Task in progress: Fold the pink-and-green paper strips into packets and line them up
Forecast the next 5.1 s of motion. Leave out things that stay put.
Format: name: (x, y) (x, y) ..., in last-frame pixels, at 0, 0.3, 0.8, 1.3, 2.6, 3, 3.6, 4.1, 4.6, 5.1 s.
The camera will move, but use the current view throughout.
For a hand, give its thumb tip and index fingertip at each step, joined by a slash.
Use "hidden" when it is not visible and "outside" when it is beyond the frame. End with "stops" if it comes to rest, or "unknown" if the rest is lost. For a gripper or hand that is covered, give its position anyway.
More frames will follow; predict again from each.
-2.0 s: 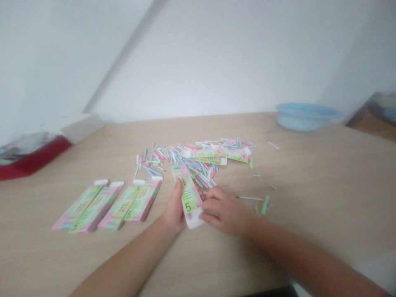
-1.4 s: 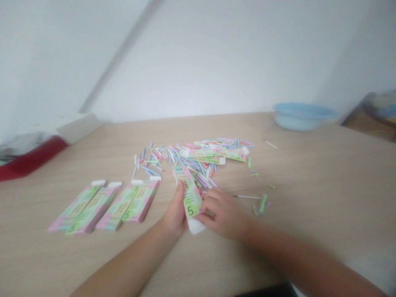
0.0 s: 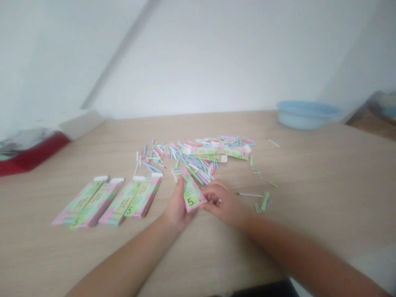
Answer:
pink-and-green paper packet: (191, 191) (191, 192) (193, 184) (150, 174) hidden (84, 192) (87, 197) stops
pink-and-green paper packet: (207, 157) (207, 157) (207, 157) (207, 157) (207, 157) (207, 157) (207, 157) (208, 153) (203, 159) (197, 198)
white pen-like stick: hidden hidden hidden (202, 191) (202, 188) (203, 194) (204, 193) (208, 187) (210, 178) (213, 176)
left hand: (183, 176)/(199, 181) (184, 177)/(202, 180) (201, 184)/(206, 184) (146, 170)/(149, 171) unknown
right hand: (201, 206)/(203, 199) (200, 209)/(201, 202) (198, 216)/(201, 206) (206, 202)/(204, 181) (206, 199)/(200, 183) (205, 200)/(200, 184) (206, 198)/(203, 180) (207, 194)/(212, 185) (216, 185)/(216, 185) (220, 183)/(215, 180)

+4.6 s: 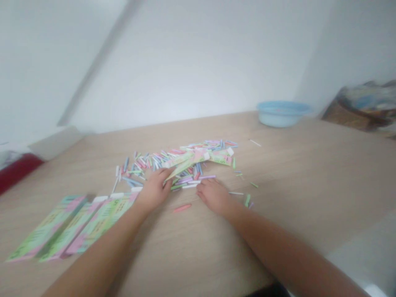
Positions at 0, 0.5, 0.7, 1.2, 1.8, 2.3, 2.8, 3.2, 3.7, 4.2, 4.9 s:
pink-and-green paper packet: (180, 167) (176, 210) (176, 210) (178, 189) (153, 208) (155, 211) (161, 215) (163, 215) (162, 217) stops
left hand: (171, 179)/(176, 169) (162, 208)/(172, 196) (160, 207)/(170, 194) (163, 196)/(141, 176) (148, 224)/(167, 193) (138, 191)/(166, 197) (145, 193)/(170, 200) (147, 192)/(171, 200) (150, 193)/(172, 201) unknown
right hand: (198, 193)/(199, 192) (202, 190)/(197, 187) (201, 199)/(186, 189) (191, 194)/(188, 190) (175, 219)/(170, 217) (177, 230)/(175, 221) (173, 235)/(178, 222) (168, 256)/(175, 227) (171, 251)/(174, 226) (172, 247)/(176, 228) (172, 252)/(179, 227)

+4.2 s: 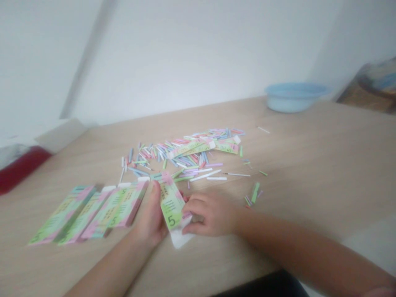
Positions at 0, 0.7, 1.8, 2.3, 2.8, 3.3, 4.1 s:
pink-and-green paper packet: (171, 208) (173, 206) (175, 206) (175, 207) (168, 203) (166, 200) (171, 200)
right hand: (182, 234)/(185, 216) (182, 238)/(188, 215) (179, 235)/(190, 213) (180, 235)/(191, 216) (188, 236)/(193, 229) (189, 218)/(184, 216) (183, 225)/(182, 215)

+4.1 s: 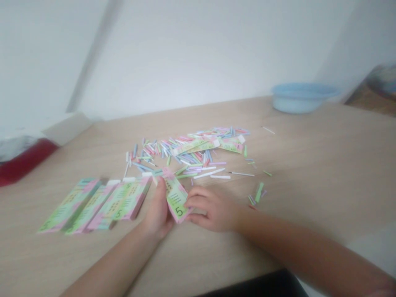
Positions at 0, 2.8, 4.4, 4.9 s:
pink-and-green paper packet: (176, 196) (175, 179) (89, 207) (89, 207)
left hand: (163, 179)/(183, 185) (181, 190)/(175, 175) (180, 156)/(174, 144) (199, 156)/(192, 142)
right hand: (188, 220)/(186, 211) (236, 183)/(232, 189) (195, 197)/(190, 195) unknown

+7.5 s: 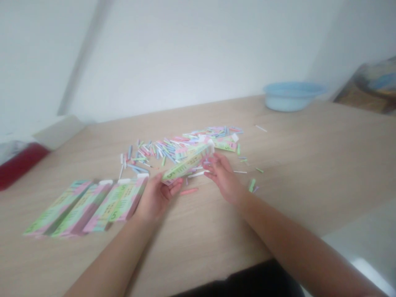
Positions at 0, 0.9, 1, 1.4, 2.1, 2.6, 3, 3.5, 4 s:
pink-and-green paper packet: (188, 163) (193, 174) (193, 175) (189, 179) (179, 197) (174, 195) (175, 196) stops
left hand: (164, 172)/(171, 170) (183, 192)/(186, 177) (185, 195)/(186, 179) (183, 193)/(186, 178) (169, 179)/(192, 176) (164, 175)/(185, 177) (165, 175)/(186, 178) (171, 178)/(188, 182) (171, 177)/(189, 181)
right hand: (213, 158)/(211, 155) (196, 178)/(198, 162) (197, 178)/(194, 166) (193, 193)/(193, 165) (188, 209)/(180, 177) (187, 218)/(177, 193) (182, 226)/(182, 197) (180, 223)/(183, 206) (185, 214)/(184, 207)

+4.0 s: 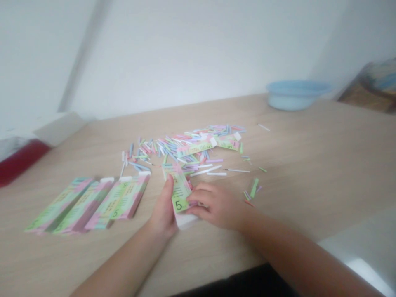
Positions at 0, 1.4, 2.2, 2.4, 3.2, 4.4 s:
pink-and-green paper packet: (180, 196) (175, 188) stops
left hand: (173, 175)/(192, 179) (163, 175)/(181, 178) (164, 174)/(182, 177) (167, 174)/(184, 178) (162, 175)/(182, 178) (166, 173)/(183, 177)
right hand: (188, 213)/(187, 206) (193, 205)/(186, 203) (188, 206)/(184, 202) (186, 211)/(182, 204) (191, 207)/(184, 207) (188, 206)/(187, 199)

